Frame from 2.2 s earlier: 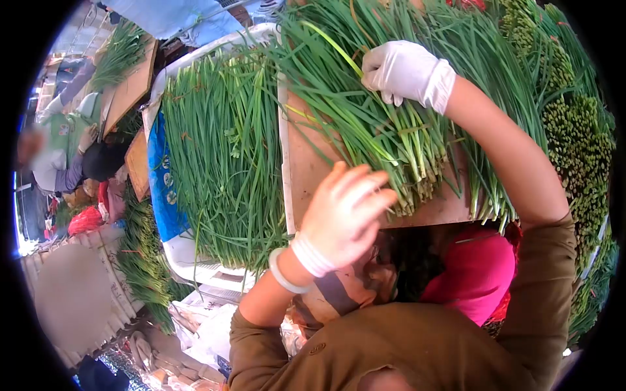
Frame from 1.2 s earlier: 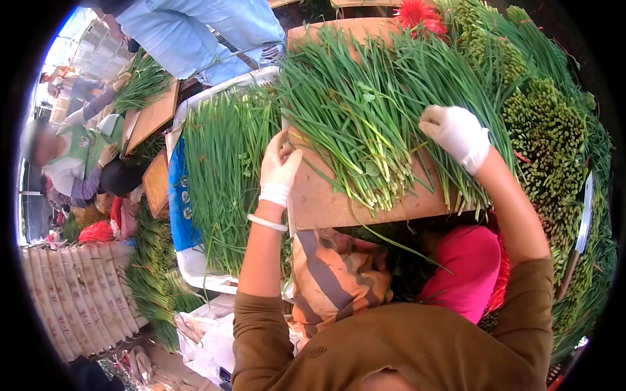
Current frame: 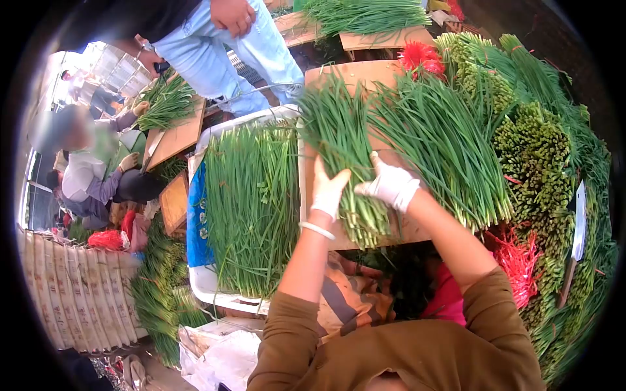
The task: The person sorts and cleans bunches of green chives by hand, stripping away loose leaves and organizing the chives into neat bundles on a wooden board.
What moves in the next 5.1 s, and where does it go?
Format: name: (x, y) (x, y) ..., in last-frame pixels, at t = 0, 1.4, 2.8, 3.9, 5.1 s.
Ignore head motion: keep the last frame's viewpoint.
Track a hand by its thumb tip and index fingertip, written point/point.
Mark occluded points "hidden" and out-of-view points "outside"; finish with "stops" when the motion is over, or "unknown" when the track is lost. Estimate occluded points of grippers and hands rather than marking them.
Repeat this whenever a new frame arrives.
bunch of green chives: (346, 161) (353, 180) (355, 181) (349, 180) (345, 184)
left hand: (344, 169)/(319, 151) (333, 212)/(320, 194) (333, 205)/(318, 191) (347, 215)/(309, 194) (321, 199)/(301, 191)
right hand: (363, 186)/(378, 155) (376, 163)/(380, 158) (370, 159)/(376, 160) (345, 162)/(349, 165) (382, 192)/(384, 186)

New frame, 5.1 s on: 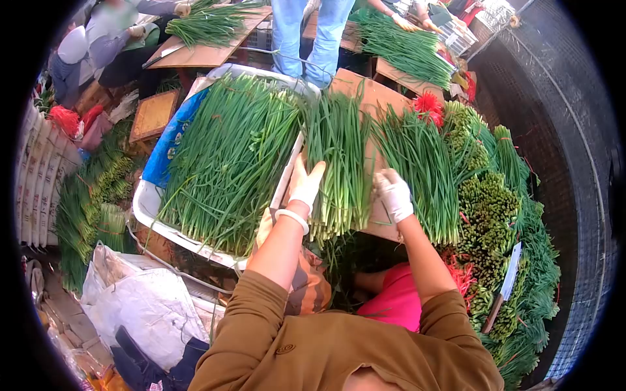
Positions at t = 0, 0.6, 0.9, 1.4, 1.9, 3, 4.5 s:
bunch of green chives: (338, 164) (334, 162) (336, 166) (334, 163) (339, 171) (436, 139) (363, 326)
left hand: (321, 163)/(302, 150) (320, 163)/(299, 150) (320, 162)/(299, 150) (321, 160)/(299, 150) (343, 179)/(335, 167) (429, 188)/(436, 161) (352, 304)/(356, 282)
right hand: (375, 177)/(376, 176) (354, 166)/(370, 146) (404, 185)/(410, 172) (347, 141)/(359, 145) (343, 169)/(346, 159) (449, 167)/(450, 134) (450, 345)/(405, 314)

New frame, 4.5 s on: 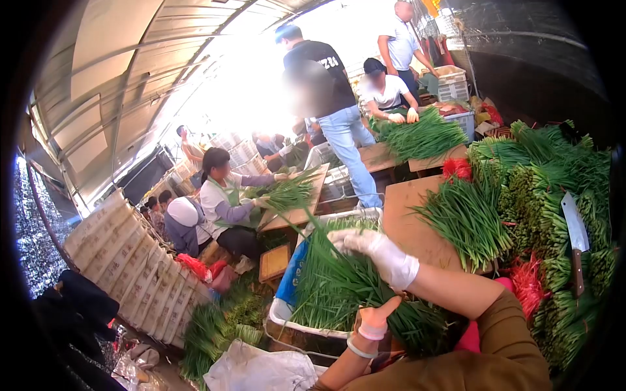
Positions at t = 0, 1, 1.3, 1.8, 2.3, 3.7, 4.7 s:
bunch of green chives: (374, 288) (370, 313) (360, 332) (360, 333) (359, 336) (361, 338) (366, 330)
left hand: (393, 302)/(391, 287) (355, 304)/(352, 289) (314, 312)/(319, 310) (310, 331)/(319, 327) (304, 325)/(313, 320) (304, 329)/(310, 324) (310, 323)/(316, 319)
right hand: (345, 241)/(332, 237) (376, 299)/(370, 298) (408, 327)/(403, 335) (468, 287)/(463, 293) (409, 312)/(408, 320) (458, 283)/(449, 294) (424, 328)/(424, 325)

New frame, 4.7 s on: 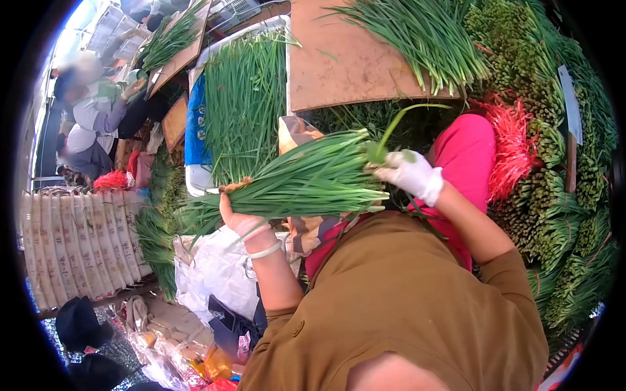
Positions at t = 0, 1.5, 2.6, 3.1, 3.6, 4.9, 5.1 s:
bunch of green chives: (298, 183) (292, 187) (291, 185) (292, 184) (290, 191) (287, 195) (289, 196)
left hand: (221, 197)/(225, 189) (218, 204)/(228, 191) (220, 210)/(230, 195) (230, 209)/(238, 196) (223, 212)/(228, 203) (226, 215)/(233, 206) (236, 216)/(244, 207)
right hand: (381, 174)/(380, 168) (369, 171)/(368, 160) (358, 196)/(353, 199) (480, 113)/(470, 98) (394, 124)/(385, 120) (409, 113)/(409, 115) (383, 149)/(377, 129)

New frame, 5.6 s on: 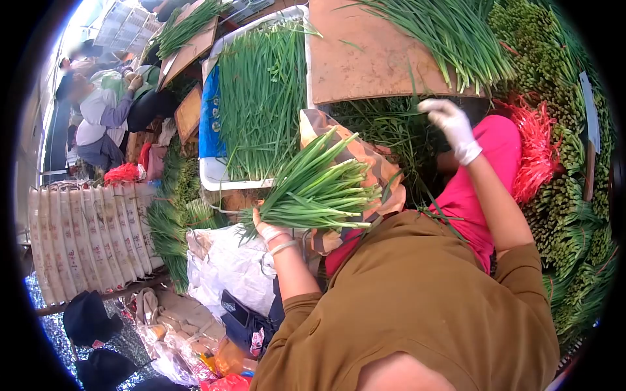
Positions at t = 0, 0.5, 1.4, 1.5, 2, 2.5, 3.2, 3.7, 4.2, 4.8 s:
bunch of green chives: (309, 192) (310, 169) (320, 180) (321, 180) (322, 180) (324, 181) (323, 186) (315, 180) (290, 170) (301, 176)
left hand: (252, 209)/(260, 201) (230, 193)/(237, 184) (251, 200)/(256, 194) (253, 199)/(257, 193) (250, 200)/(257, 191) (258, 192)/(266, 182) (254, 181)/(260, 169) (244, 176)/(251, 163) (219, 176)/(221, 157) (233, 178)/(234, 163)
right hand: (429, 114)/(423, 108) (392, 118)/(372, 126) (496, 101)/(482, 91) (513, 101)/(496, 87) (410, 135)/(403, 126) (387, 110)/(381, 109) (384, 152)/(379, 156) (371, 132)/(368, 138) (357, 152)/(355, 145) (356, 133)/(346, 131)

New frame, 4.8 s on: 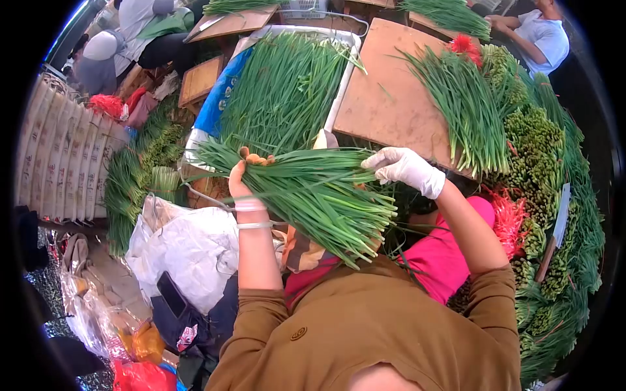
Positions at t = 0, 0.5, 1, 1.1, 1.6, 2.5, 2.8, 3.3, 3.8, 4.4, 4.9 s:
left hand: (240, 163)/(245, 149) (241, 161)/(248, 151) (241, 159)/(247, 148) (240, 159)/(246, 148) (241, 159)/(243, 145) (236, 175)/(243, 171) (232, 175)/(240, 170) (233, 177)/(241, 167) (235, 171)/(242, 155) (244, 160)/(250, 142) (237, 171)/(244, 160)
right hand: (377, 172)/(368, 166) (358, 181)/(349, 170) (365, 181)/(358, 180) (355, 189)/(354, 189) (347, 185)/(347, 182) (420, 207)/(417, 202) (376, 219)/(373, 214) (410, 157)/(405, 162) (375, 148)/(373, 154) (365, 160)/(368, 162) (389, 227)/(383, 216)

